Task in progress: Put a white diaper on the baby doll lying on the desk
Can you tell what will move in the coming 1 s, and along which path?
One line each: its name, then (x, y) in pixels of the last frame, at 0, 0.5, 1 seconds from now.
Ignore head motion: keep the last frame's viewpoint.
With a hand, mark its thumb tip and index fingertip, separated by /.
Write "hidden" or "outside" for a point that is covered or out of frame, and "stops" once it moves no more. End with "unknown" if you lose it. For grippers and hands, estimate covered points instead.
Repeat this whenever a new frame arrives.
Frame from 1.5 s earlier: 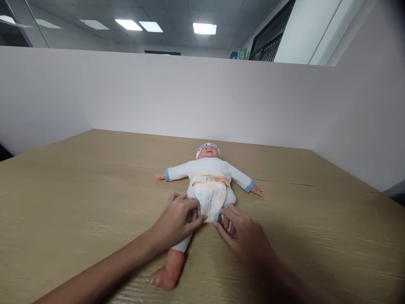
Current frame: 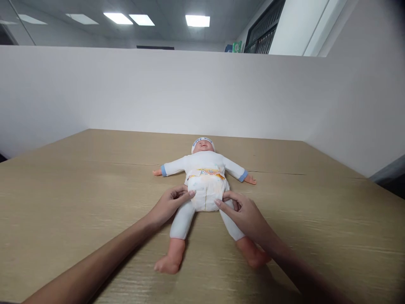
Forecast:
left hand: (197, 193)/(196, 199) (182, 186)/(183, 189) (182, 169)/(179, 161)
right hand: (217, 200)/(219, 204) (230, 196)/(233, 196) (228, 172)/(230, 165)

